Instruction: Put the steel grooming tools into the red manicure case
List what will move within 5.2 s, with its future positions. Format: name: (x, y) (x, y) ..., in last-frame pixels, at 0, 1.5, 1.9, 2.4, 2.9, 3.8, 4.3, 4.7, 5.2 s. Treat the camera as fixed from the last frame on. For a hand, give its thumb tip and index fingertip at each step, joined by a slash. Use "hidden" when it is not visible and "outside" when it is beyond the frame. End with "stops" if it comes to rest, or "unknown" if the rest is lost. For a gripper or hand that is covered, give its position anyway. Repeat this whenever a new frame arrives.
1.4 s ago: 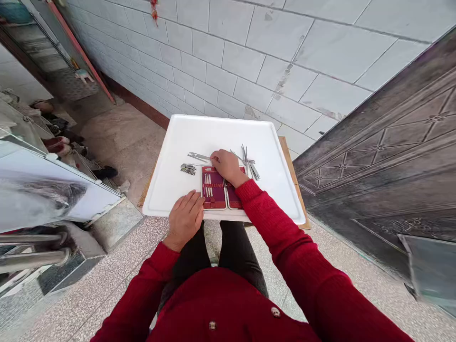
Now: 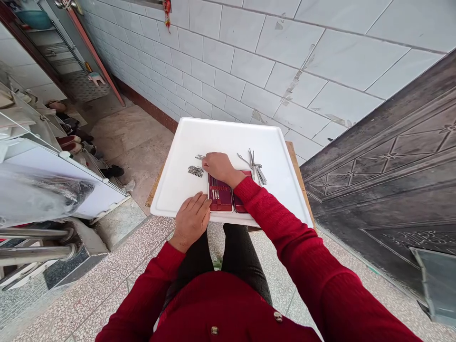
thin steel grooming stick: (203, 158) (218, 170) (216, 172) (216, 179) (217, 180) hidden hidden hidden hidden
thin steel grooming pick: hidden hidden hidden hidden (209, 158) (203, 150) (219, 171) (219, 175) (218, 181)
right hand: (206, 164)/(205, 169) (217, 173)/(214, 163) (218, 175)/(214, 166) (222, 171)/(215, 172) (220, 172)/(215, 172) (208, 157)/(206, 158) (220, 177)/(214, 164) (220, 174)/(215, 167) (222, 174)/(215, 174)

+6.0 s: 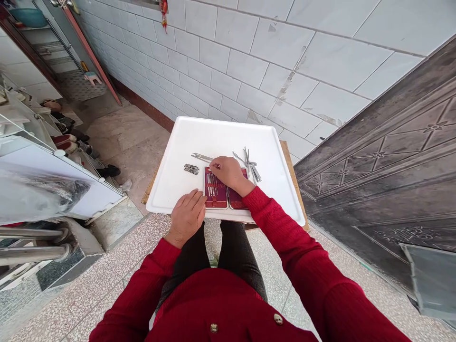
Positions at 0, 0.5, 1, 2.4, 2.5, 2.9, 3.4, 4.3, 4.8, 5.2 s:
flat steel grooming tool: (204, 156) (197, 154) (197, 152) (218, 174) (218, 174) (218, 180) (217, 182) stops
right hand: (213, 167)/(210, 170) (206, 157)/(204, 158) (205, 157)/(203, 159) (220, 167)/(214, 166) (222, 167)/(214, 166) (220, 170)/(214, 170) (218, 171)/(217, 176) (210, 157)/(208, 160) (205, 164)/(208, 159) (209, 157)/(209, 159)

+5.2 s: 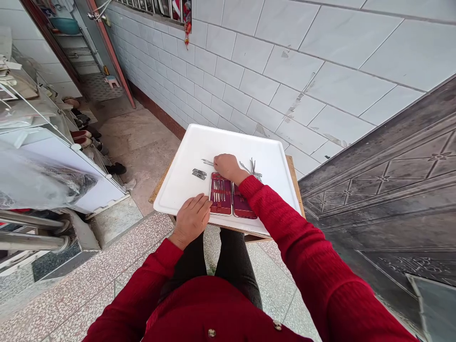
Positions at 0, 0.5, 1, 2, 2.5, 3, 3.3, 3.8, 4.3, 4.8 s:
slim steel cuticle tool: (209, 161) (214, 158) (225, 169) (223, 180) (220, 182) (225, 186) (224, 182) (224, 185) (229, 181) (228, 181)
left hand: (207, 210)/(214, 203) (207, 209)/(214, 202) (207, 209)/(214, 201) (208, 208)/(214, 201) (221, 188)/(223, 187) (235, 188)/(231, 194) (229, 190)/(228, 195) (227, 191)/(226, 197) (214, 203)/(215, 201) (219, 211)/(215, 202)
right hand: (218, 163)/(217, 165) (220, 164)/(218, 165) (227, 175)/(225, 163) (227, 176)/(226, 166) (228, 181)/(224, 175) (230, 181)/(223, 172) (230, 178)/(226, 174) (227, 174)/(226, 175) (231, 168)/(233, 171) (230, 168)/(231, 170)

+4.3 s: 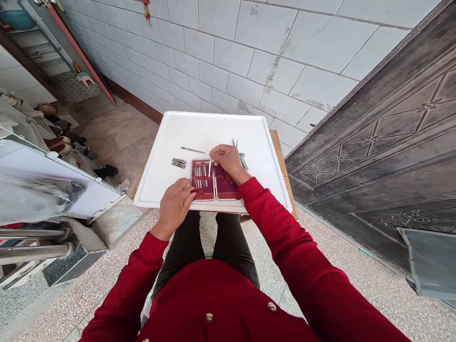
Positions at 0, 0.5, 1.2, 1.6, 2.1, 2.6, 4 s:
slim steel cuticle tool: (210, 167) (209, 167) (207, 171) (207, 175) (205, 176) (205, 176) hidden
long pointed steel tool: (192, 149) (192, 149) (192, 149) (192, 149) (192, 149) (190, 151) (208, 162)
left hand: (194, 192)/(196, 190) (200, 199)/(197, 191) stops
right hand: (209, 154)/(211, 156) (209, 154)/(211, 156) (210, 162)/(208, 165) (209, 166)/(207, 169) (202, 156)/(200, 160) (197, 153)/(195, 150) (208, 166)/(204, 150)

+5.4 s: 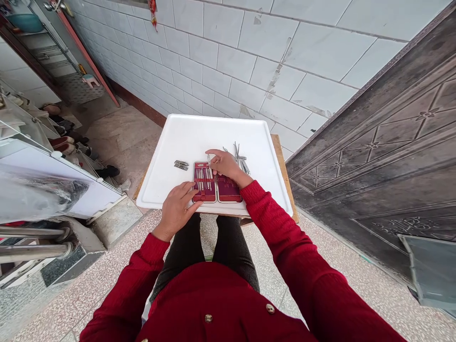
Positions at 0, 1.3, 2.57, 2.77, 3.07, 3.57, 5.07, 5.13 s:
long pointed steel tool: (210, 167) (213, 176) hidden hidden hidden hidden hidden hidden
steel nail clipper: (181, 167) (181, 167) (181, 169) (181, 169) (192, 175) (209, 197) stops
right hand: (211, 166)/(205, 155) (212, 165)/(209, 167) unknown

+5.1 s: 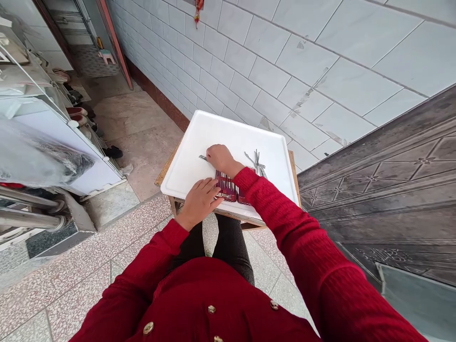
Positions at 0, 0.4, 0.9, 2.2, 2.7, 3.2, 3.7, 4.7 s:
steel nail clipper: (204, 158) (204, 158) (202, 157) (221, 188) (218, 190) hidden hidden (224, 187)
left hand: (222, 198)/(221, 190) (222, 197)/(221, 190) (221, 197)/(221, 190) (221, 196)/(223, 183) (220, 194)/(221, 186) (217, 190)/(221, 185) (217, 190)/(222, 184) (230, 163)/(228, 162)
right hand: (210, 155)/(210, 157) (209, 158)/(209, 159) (207, 161)/(205, 158) (229, 191)/(228, 191) (224, 189)/(223, 194) (219, 189)/(219, 189) (219, 188)/(221, 188) (260, 164)/(257, 167)

